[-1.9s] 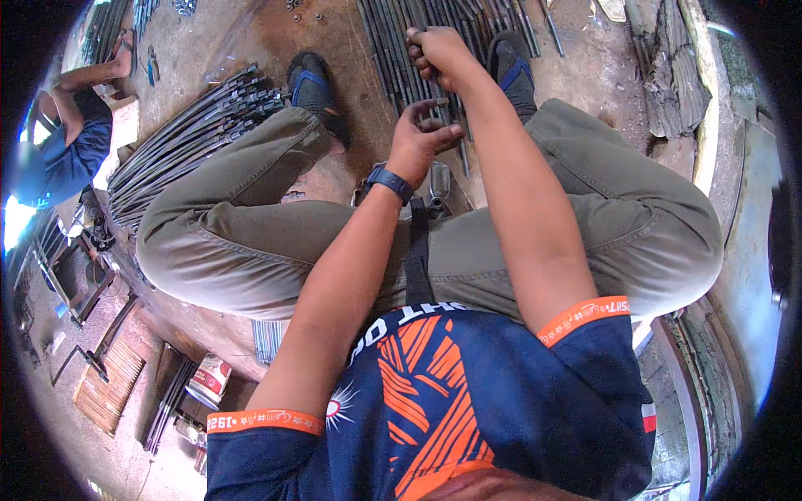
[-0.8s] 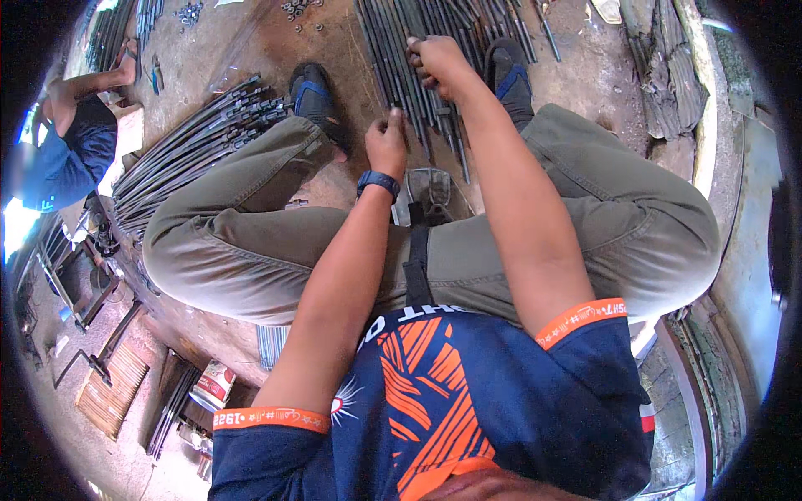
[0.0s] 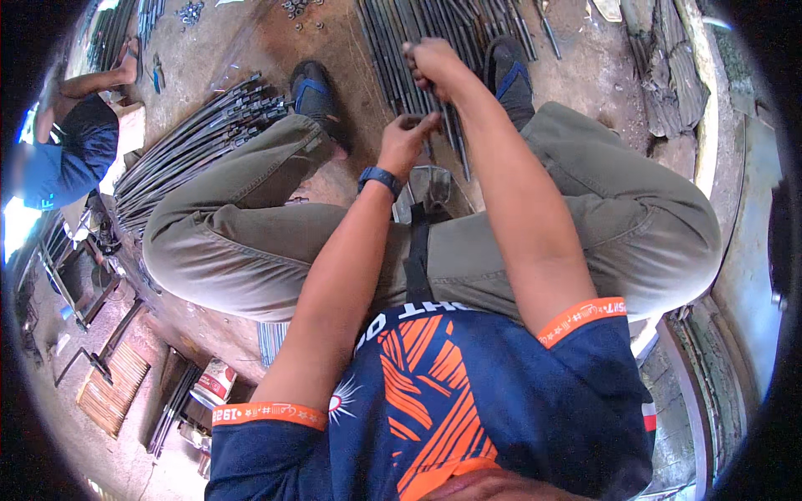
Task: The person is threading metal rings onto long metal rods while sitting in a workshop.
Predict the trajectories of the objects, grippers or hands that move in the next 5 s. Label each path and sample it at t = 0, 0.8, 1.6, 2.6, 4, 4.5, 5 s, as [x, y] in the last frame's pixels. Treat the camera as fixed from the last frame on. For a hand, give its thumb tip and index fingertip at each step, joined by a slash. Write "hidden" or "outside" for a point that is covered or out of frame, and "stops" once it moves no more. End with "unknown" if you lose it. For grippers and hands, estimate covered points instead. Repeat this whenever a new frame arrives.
long dark metal rod: [422, 78] [424, 70] [431, 70] [423, 73] [420, 63] [413, 61] outside
small metal ring nut: hidden [441, 115] hidden [449, 135] hidden hidden hidden
left hand: [430, 109]/[429, 121] [418, 102]/[436, 118] [419, 121]/[413, 136] [448, 120]/[454, 127] [421, 122]/[432, 131] [344, 49]/[341, 53] [366, 30]/[365, 33]
right hand: [406, 44]/[409, 53] [404, 38]/[406, 48] [408, 34]/[409, 47] [399, 40]/[401, 51] [407, 37]/[412, 48] [408, 58]/[422, 53] [451, 1]/outside

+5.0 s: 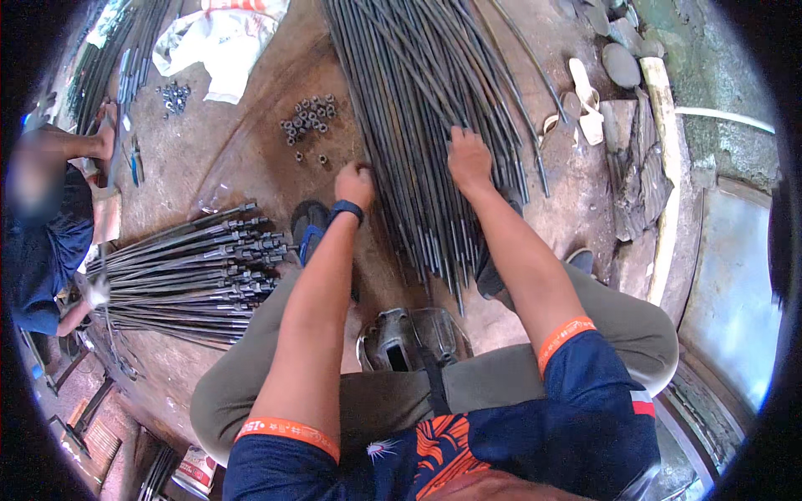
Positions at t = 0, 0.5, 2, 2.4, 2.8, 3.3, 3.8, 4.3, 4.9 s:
long dark metal rod: [454, 135] [431, 132] [432, 179] [442, 248] [459, 263] [420, 277] [423, 270] stops
small metal ring nut: hidden hidden hidden hidden hidden [378, 233] [394, 235] [401, 236] [399, 240]
left hand: [366, 167]/[362, 167] [376, 155]/[358, 150] [476, 265]/[472, 267] [402, 184]/[402, 193] [453, 263]/[447, 267] [380, 232]/[366, 233] [391, 231]/[399, 226] [402, 235]/[396, 229] [399, 233]/[396, 224]
right hand: [454, 143]/[457, 132] [439, 152]/[445, 138] [434, 192]/[439, 184] [450, 272]/[458, 273] [430, 224]/[425, 227] [412, 292]/[417, 271] [418, 286]/[423, 270] [422, 280]/[429, 266] [418, 285]/[426, 273]

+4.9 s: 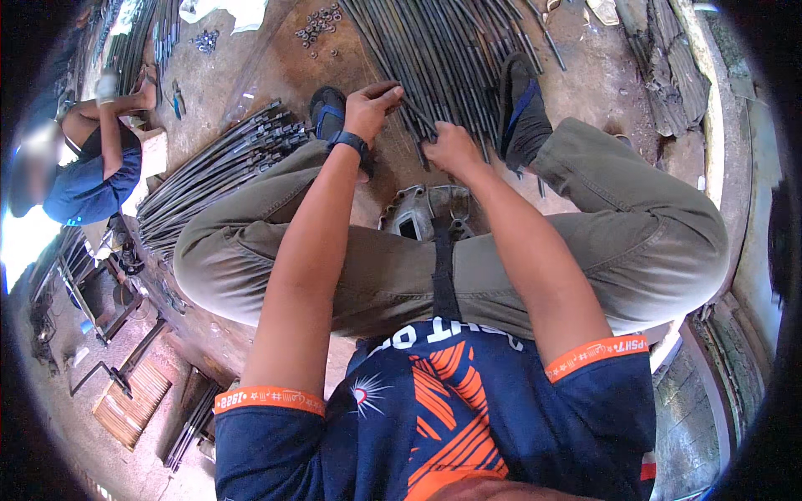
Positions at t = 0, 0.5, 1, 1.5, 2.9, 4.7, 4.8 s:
long dark metal rod: [430, 128] [426, 129] [424, 130] [426, 124] [425, 127] [410, 119] [413, 117]
right hand: [427, 147]/[437, 139] [425, 147]/[436, 140] [425, 150]/[433, 142] [423, 145]/[435, 137] [437, 145]/[438, 139] [409, 121]/[422, 132] [410, 121]/[422, 131]

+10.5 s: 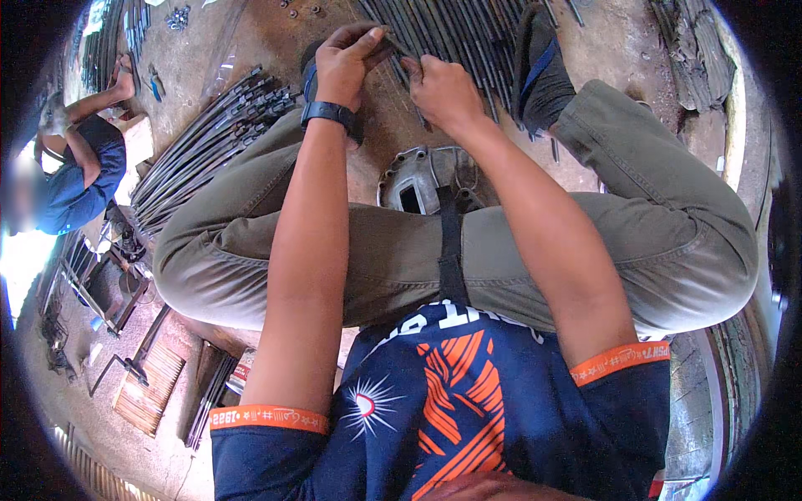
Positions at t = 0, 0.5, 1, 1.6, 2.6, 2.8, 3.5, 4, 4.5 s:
left hand: [376, 31]/[377, 24] [375, 33]/[384, 24] [386, 20]/[362, 44] [380, 18]/[381, 44] [400, 22]/[387, 29] [401, 19]/[389, 33] [370, 17]/[377, 19] [370, 16]/[390, 26] [375, 16]/[392, 23]

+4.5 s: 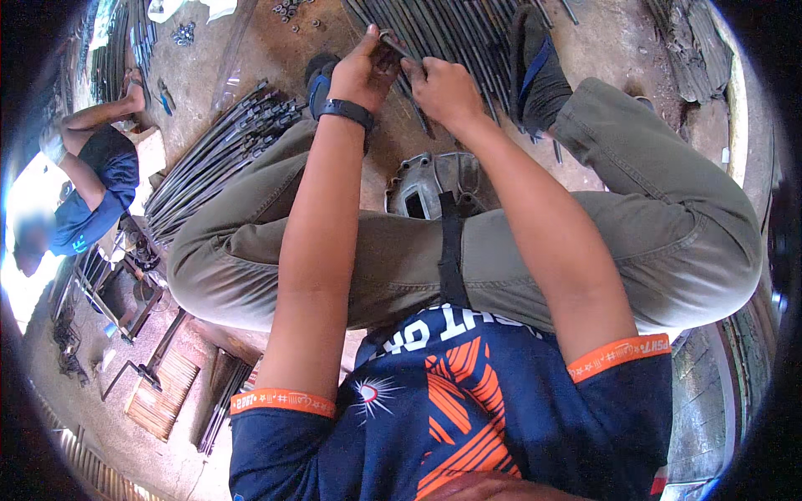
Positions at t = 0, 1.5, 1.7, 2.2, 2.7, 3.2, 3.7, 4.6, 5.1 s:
left hand: [370, 28]/[388, 35] [374, 30]/[381, 27] [372, 30]/[384, 27] [376, 34]/[383, 31] [377, 37]/[382, 30] [383, 33]/[382, 31] [367, 30]/[370, 32] [386, 122]/[384, 121] [370, 35]/[374, 35]

